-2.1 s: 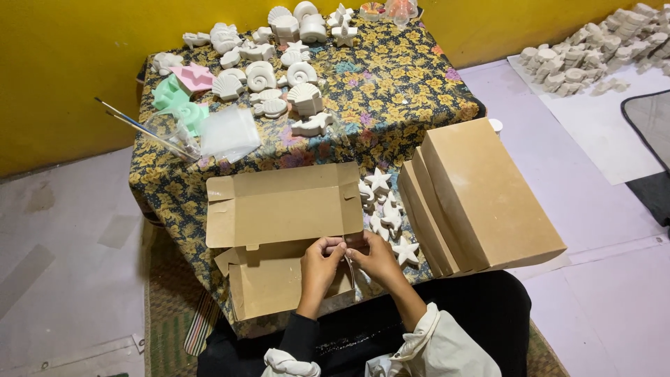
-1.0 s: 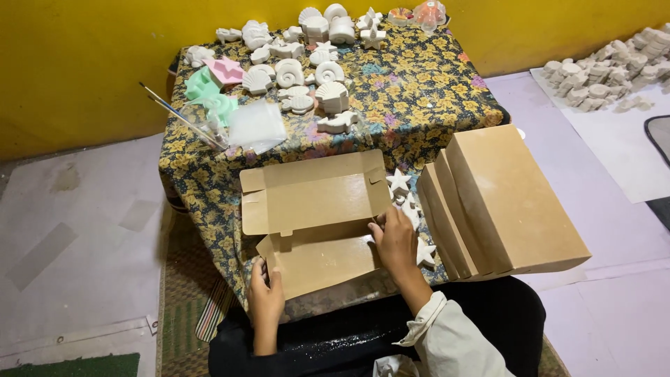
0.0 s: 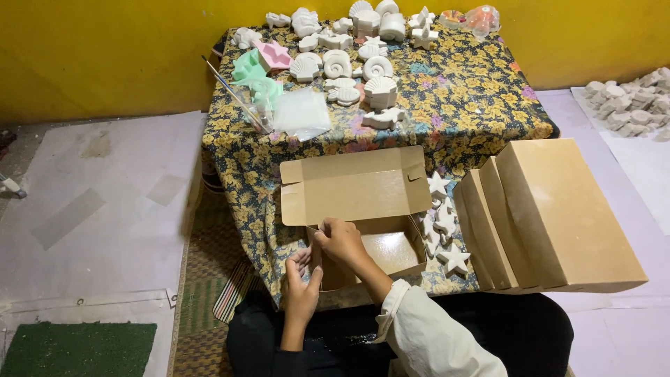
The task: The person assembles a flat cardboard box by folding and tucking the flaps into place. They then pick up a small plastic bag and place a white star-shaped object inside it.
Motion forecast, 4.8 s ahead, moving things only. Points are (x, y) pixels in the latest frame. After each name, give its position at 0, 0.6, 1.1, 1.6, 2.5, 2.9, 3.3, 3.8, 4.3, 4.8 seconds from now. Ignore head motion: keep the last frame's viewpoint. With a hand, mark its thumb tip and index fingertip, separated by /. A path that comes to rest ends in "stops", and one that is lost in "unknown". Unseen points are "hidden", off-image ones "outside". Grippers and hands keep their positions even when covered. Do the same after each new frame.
left hand: (318, 270)/(307, 252) (313, 274)/(313, 265) (308, 271)/(310, 269) (308, 270)/(311, 272) (316, 261)/(311, 272) (312, 261)/(309, 267) (322, 264)/(311, 257) (319, 263)/(312, 258) (317, 270)/(313, 269) (316, 265)/(311, 271)
right hand: (321, 236)/(325, 240) (320, 238)/(325, 239) (321, 238)/(327, 244) (319, 246)/(324, 253) (311, 238)/(321, 246) (313, 241)/(319, 248) (316, 237)/(323, 243) (317, 240)/(324, 245) (318, 242)/(324, 245) (314, 250)/(322, 255)

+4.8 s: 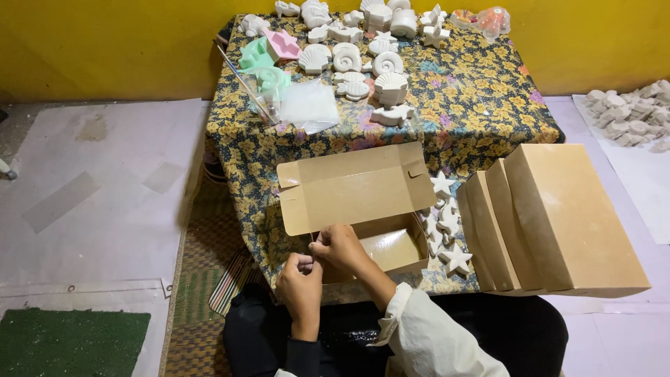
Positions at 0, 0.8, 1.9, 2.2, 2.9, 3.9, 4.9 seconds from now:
left hand: (316, 262)/(311, 267) (307, 272)/(308, 262) (312, 253)/(308, 260) (311, 253)/(309, 264) (312, 245)/(302, 250) (324, 236)/(312, 239) (319, 237)/(310, 236)
right hand: (315, 247)/(323, 252) (314, 245)/(321, 256) (320, 287)/(322, 288) (393, 238)/(396, 223) (409, 230)/(416, 230) (410, 228)/(426, 223) (326, 228)/(332, 231)

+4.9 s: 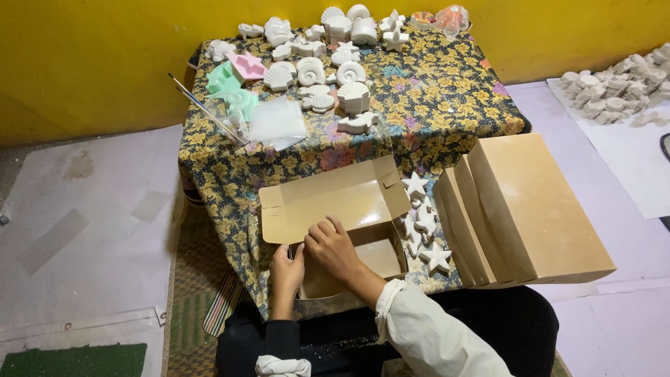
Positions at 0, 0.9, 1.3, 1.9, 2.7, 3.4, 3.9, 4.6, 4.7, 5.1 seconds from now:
brown cardboard box with hinged lid: (337, 232) (331, 231) (328, 227) (336, 242) (336, 251) (339, 251) (342, 250) (345, 259) (346, 259) (351, 261)
left hand: (302, 247)/(295, 246) (301, 243)/(283, 247) (277, 243)/(286, 258) (280, 256)/(281, 254) (288, 250)/(272, 230) (288, 245)/(271, 232) (288, 260)/(279, 235) (286, 245)/(280, 247) (287, 246)/(281, 248) (312, 257)/(286, 232)
right hand: (306, 237)/(313, 240) (394, 196)/(402, 174) (401, 206)/(408, 184) (401, 237)/(401, 228) (397, 240)/(401, 216) (399, 225)/(396, 214) (408, 223)/(404, 215) (398, 224)/(398, 226) (399, 223)/(398, 224) (401, 244)/(401, 206)

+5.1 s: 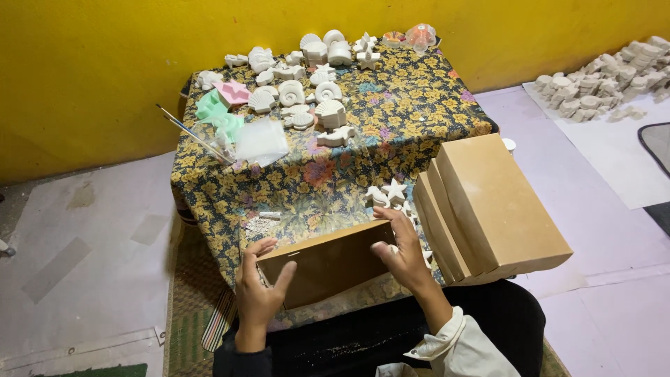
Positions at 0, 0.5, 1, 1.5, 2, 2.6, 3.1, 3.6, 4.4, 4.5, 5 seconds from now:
left hand: (294, 263)/(269, 241) (256, 269)/(269, 260) (252, 271)/(264, 231) (245, 269)/(258, 244) (266, 285)/(260, 237) (268, 288)/(272, 241) (338, 261)/(320, 235) (336, 263)/(316, 237) (316, 254)/(313, 246) (314, 253)/(312, 247) (304, 256)/(303, 246)
right hand: (373, 244)/(373, 209) (393, 236)/(379, 221) (402, 227)/(392, 206) (397, 236)/(385, 209) (392, 234)/(383, 220) (393, 235)/(385, 223) (413, 243)/(389, 231) (367, 243)/(364, 221) (339, 244)/(335, 243) (340, 243)/(338, 243) (353, 239)/(354, 235)

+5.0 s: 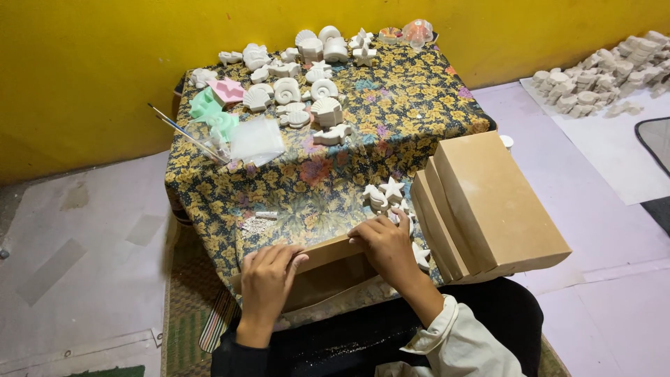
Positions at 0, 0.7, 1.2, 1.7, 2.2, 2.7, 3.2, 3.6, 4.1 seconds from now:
brown cardboard box with hinged lid: (325, 272) (324, 273) (323, 268) (316, 273) (316, 270) (312, 267) (314, 268) (309, 268) (308, 270)
left hand: (302, 257)/(301, 247) (277, 257)/(275, 248) (272, 277)/(273, 284) (352, 264)/(345, 281) (337, 243)/(348, 246) (367, 257)/(359, 251) (350, 275)/(344, 269) (352, 272)/(346, 270) (354, 272)/(349, 274)
right hand: (352, 239)/(353, 236) (350, 238)/(351, 230) (388, 250)/(380, 222) (377, 269)/(374, 239) (383, 251)/(388, 236) (378, 261)/(378, 245) (386, 253)/(377, 240) (371, 257)/(372, 253) (365, 262)/(365, 260)

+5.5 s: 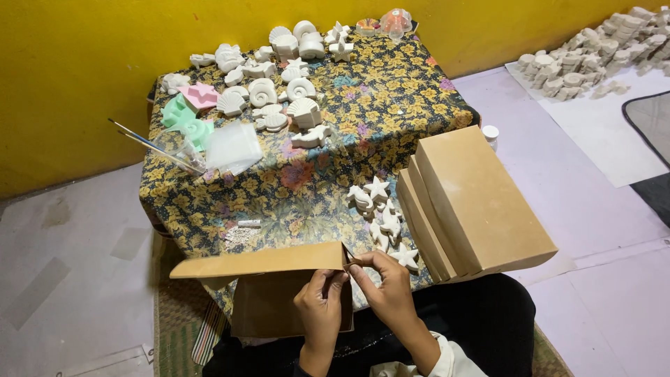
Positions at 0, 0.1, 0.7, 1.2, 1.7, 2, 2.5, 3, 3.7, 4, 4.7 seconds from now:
brown cardboard box with hinged lid: (285, 287) (285, 287) (285, 288) (285, 285) (285, 286) (287, 286) (297, 273) (303, 266) (308, 268) (316, 269) (314, 267)
left hand: (345, 276)/(336, 273) (344, 277)/(336, 274) (343, 277)/(337, 271) (351, 277)/(340, 279) (348, 276)/(342, 277) (326, 283)/(320, 280) (230, 290)/(197, 277) (259, 285)/(249, 270) (266, 311)/(254, 286) (261, 304)/(255, 289) (251, 304)/(261, 294)
right hand: (354, 272)/(355, 265) (358, 269)/(357, 266) (354, 274)/(350, 266) (352, 281)/(344, 272) (343, 287)/(345, 241) (350, 275)/(338, 248) (374, 253)/(351, 217) (367, 236)/(356, 195) (267, 291)/(263, 286) (275, 283)/(270, 289) (283, 299)/(283, 299)

